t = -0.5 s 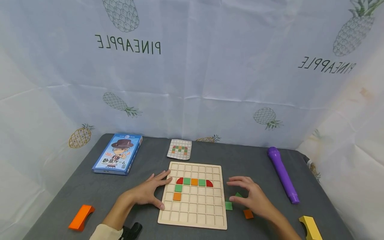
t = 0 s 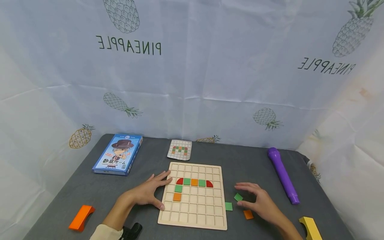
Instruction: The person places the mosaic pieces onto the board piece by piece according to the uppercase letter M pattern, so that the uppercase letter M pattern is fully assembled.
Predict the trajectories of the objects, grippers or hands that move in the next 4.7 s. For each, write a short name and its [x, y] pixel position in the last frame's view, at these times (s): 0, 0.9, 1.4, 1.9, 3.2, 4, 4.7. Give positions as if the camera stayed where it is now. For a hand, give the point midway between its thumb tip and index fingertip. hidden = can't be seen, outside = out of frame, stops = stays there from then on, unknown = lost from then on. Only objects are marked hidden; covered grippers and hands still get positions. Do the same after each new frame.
green square mosaic tile: [238, 197] [238, 197] [238, 197] [238, 198] [223, 190] [202, 189] [195, 191]
right hand: [236, 198] [236, 201] [236, 202] [237, 200] [221, 193] [201, 193] [195, 196]

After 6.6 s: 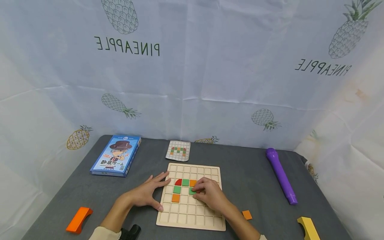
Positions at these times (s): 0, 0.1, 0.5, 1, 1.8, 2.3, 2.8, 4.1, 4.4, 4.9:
green square mosaic tile: [227, 208] [227, 208] [227, 208] [227, 208] [227, 208] [227, 208] [227, 208] [229, 203] [227, 196] [219, 191]
right hand: [192, 197] [192, 197] [193, 196] [204, 193] [226, 197] [228, 207] [227, 211] [227, 207] [226, 200] [218, 195]

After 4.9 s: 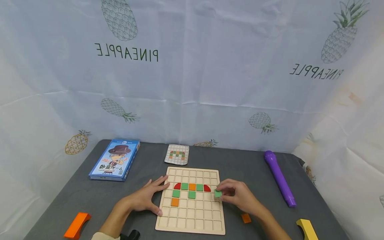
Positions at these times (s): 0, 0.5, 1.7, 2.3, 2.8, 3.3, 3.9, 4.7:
green square mosaic tile: [218, 194] [207, 190] [207, 196] stops
right hand: [217, 198] [207, 194] [206, 200] [206, 201] [206, 201] [206, 201] [212, 200] [232, 206]

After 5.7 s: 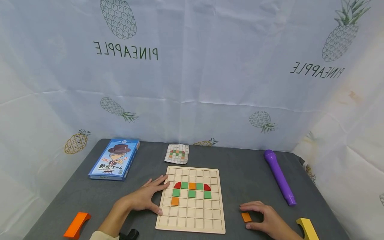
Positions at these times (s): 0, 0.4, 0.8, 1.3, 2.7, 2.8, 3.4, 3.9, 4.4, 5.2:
orange square mosaic tile: [246, 217] [246, 217] [246, 218] [246, 212] [214, 203] [213, 203] [210, 203] stops
right hand: [244, 221] [245, 221] [246, 222] [245, 216] [213, 208] [212, 208] [209, 209] stops

